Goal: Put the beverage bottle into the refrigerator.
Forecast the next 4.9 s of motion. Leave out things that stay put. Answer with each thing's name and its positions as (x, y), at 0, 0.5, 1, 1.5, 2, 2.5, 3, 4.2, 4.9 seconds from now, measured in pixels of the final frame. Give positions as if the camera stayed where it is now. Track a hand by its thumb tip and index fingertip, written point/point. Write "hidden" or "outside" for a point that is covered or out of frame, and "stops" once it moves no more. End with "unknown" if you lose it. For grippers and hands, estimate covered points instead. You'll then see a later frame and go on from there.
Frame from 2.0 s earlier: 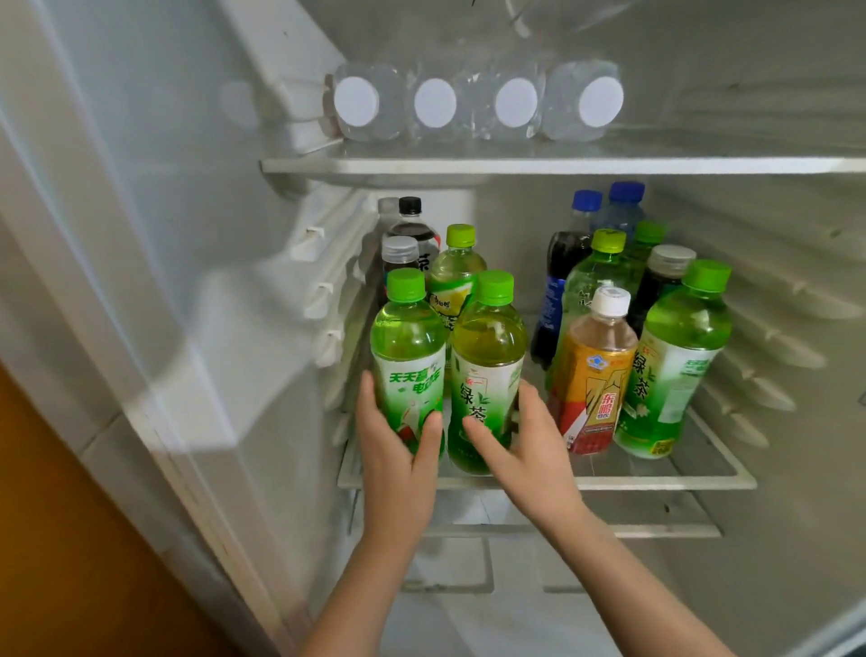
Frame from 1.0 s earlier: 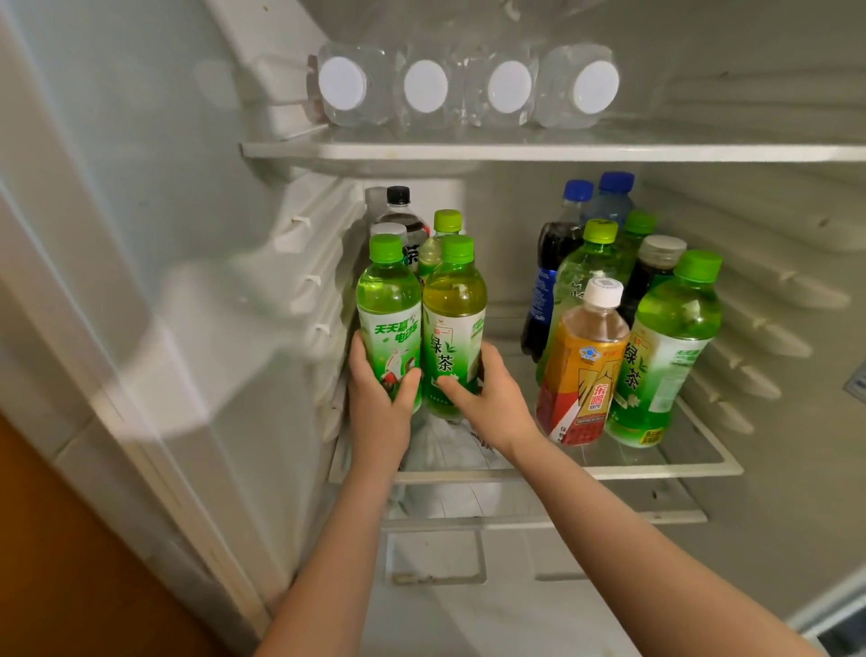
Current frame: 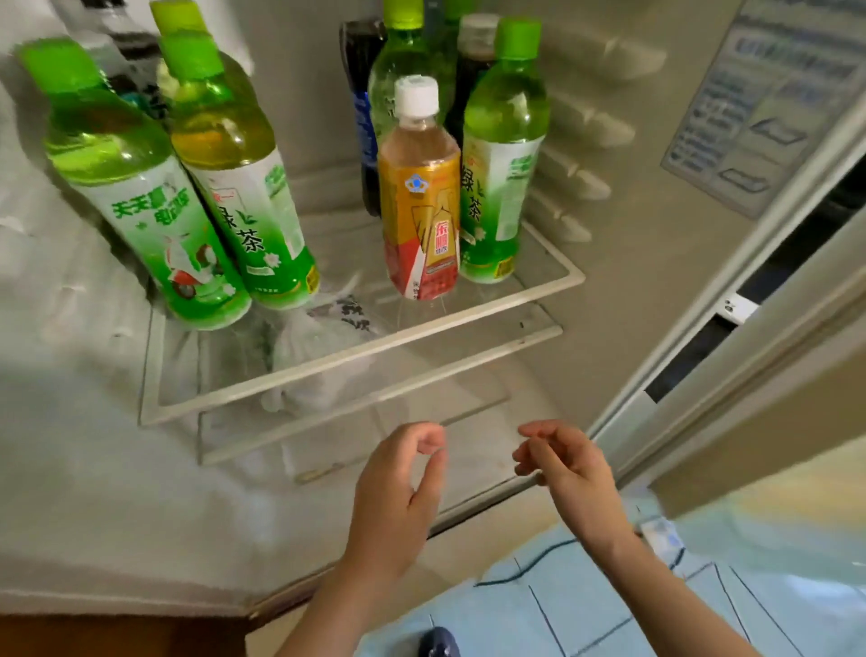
left hand: (442, 447)/(451, 438) outside outside outside unknown
right hand: (531, 443)/(515, 437) outside outside unknown

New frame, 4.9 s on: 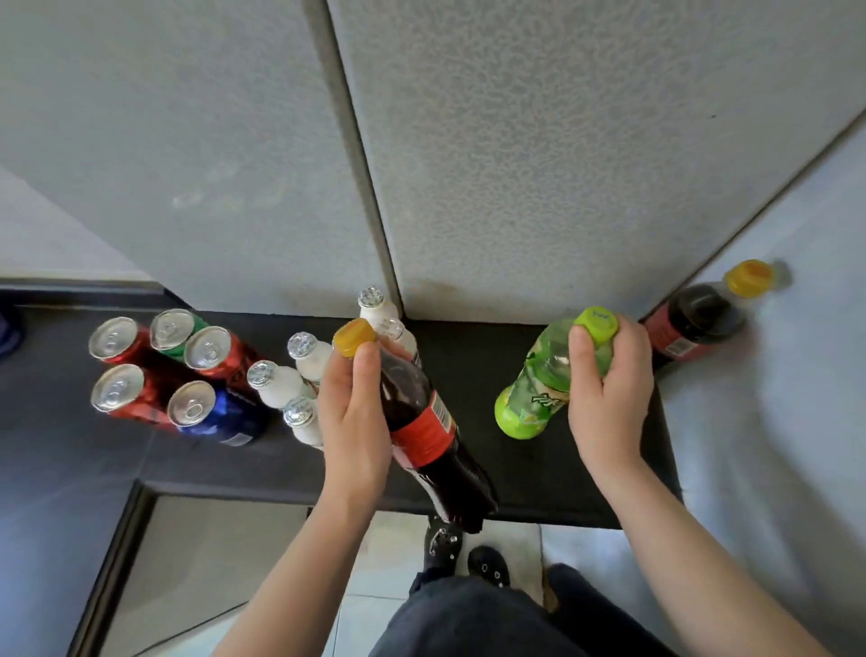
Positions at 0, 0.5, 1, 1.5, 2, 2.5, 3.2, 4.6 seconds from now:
cola bottle with yellow cap: (422, 431) (292, 651) outside hidden hidden hidden hidden hidden
lime-green iced tea bottle: (548, 379) (404, 496) outside outside hidden hidden hidden hidden
left hand: (368, 341)/(403, 352) (148, 651)/(207, 615) outside unknown
right hand: (580, 328)/(582, 326) (351, 497)/(349, 467) outside unknown

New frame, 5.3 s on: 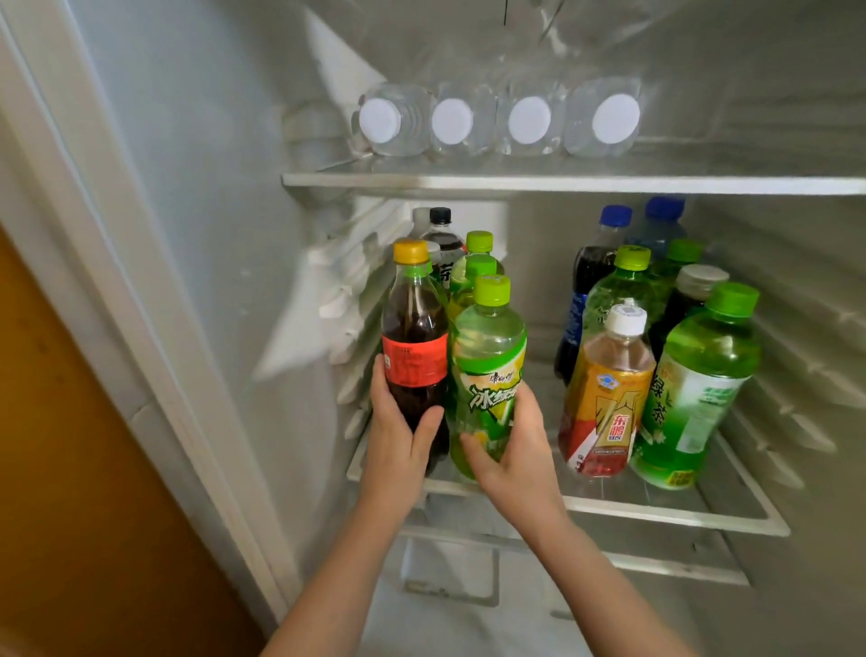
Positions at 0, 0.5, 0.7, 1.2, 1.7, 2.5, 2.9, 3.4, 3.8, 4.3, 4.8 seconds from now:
lime-green iced tea bottle: (486, 379) (478, 361) (478, 361) (474, 371) (474, 371) hidden hidden hidden hidden hidden hidden
left hand: (435, 405)/(382, 348) (435, 404)/(381, 347) (435, 410)/(378, 355) (419, 552)/(391, 490) outside unknown
right hand: (461, 439)/(490, 375) (454, 418)/(481, 362) (452, 420)/(485, 362) (518, 606)/(508, 568) outside unknown

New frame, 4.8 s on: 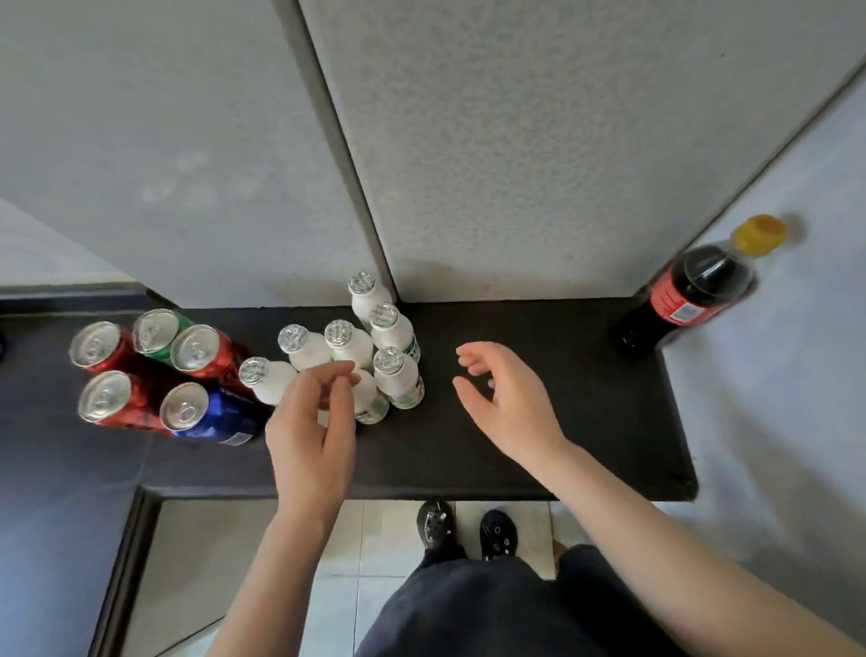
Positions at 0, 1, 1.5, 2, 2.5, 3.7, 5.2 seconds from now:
cola bottle with yellow cap: (690, 291) (690, 291) (680, 290) (619, 320) (427, 465) outside hidden
small white AD milk bottle: (399, 378) (558, 425) (654, 486) (667, 517) (584, 472) outside hidden
left hand: (340, 378)/(356, 366) (484, 308)/(484, 302) (744, 269)/(749, 212) (665, 295)/(671, 284) (428, 440)/(420, 418) unknown
right hand: (456, 377)/(458, 345) (564, 414)/(577, 399) (675, 484)/(706, 473) (709, 516)/(725, 498) (613, 418)/(598, 406) outside unknown

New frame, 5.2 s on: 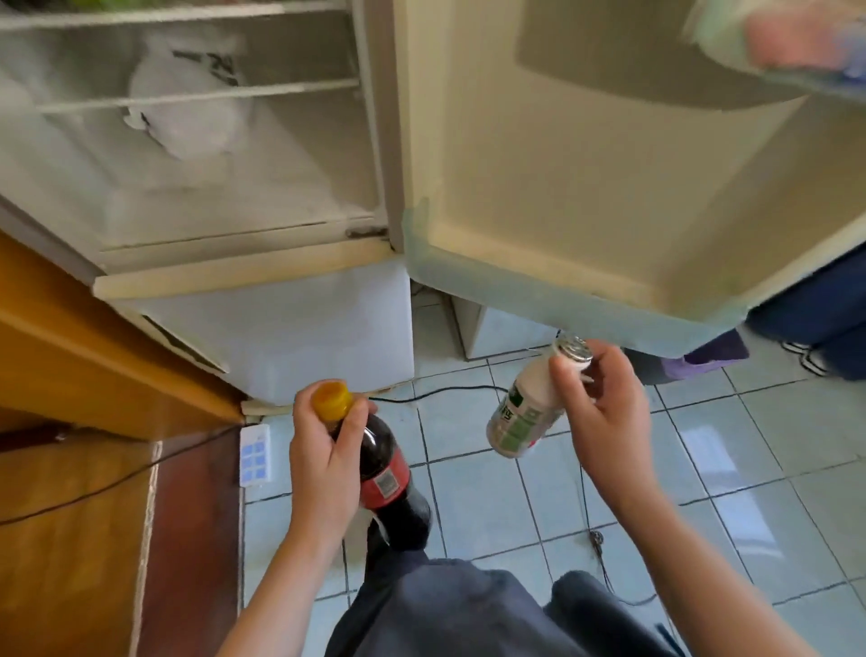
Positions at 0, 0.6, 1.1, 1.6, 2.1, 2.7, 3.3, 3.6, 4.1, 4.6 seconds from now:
cola bottle with yellow cap: (379, 471) (341, 248) (339, 270) (325, 293) (188, 249) outside outside outside outside outside
small white AD milk bottle: (533, 402) (558, 207) (549, 245) (554, 249) (554, 249) hidden hidden hidden hidden hidden
left hand: (366, 398)/(352, 388) (340, 195)/(330, 177) (333, 213)/(322, 203) (313, 238)/(301, 227) (157, 187)/(133, 159) outside outside outside outside outside
right hand: (552, 355)/(557, 357) (597, 185)/(614, 180) (556, 230)/(572, 219) (534, 220)/(553, 188) (349, 200)/(327, 190) outside outside outside outside outside

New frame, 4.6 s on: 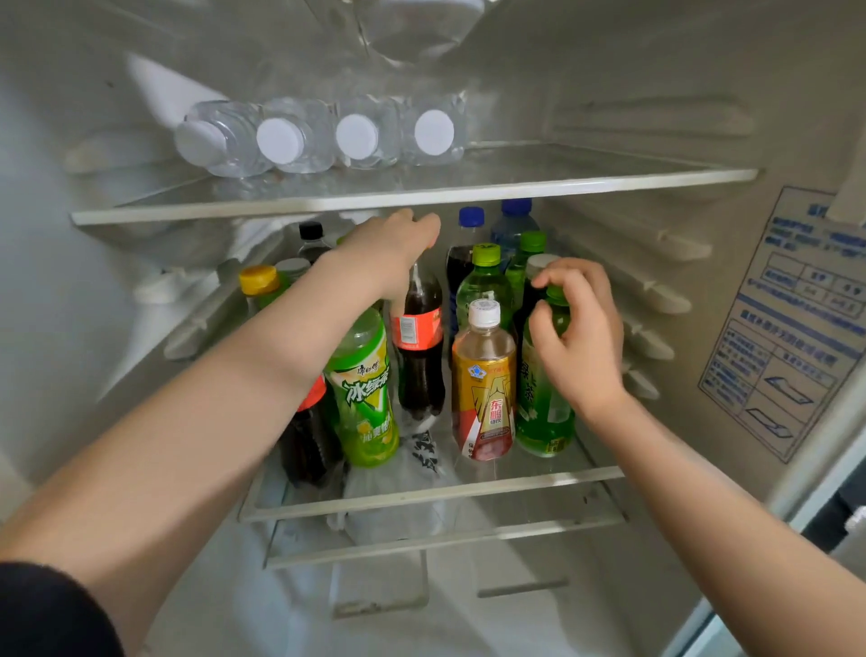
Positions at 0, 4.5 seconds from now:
cola bottle with yellow cap: (417, 329) (412, 284)

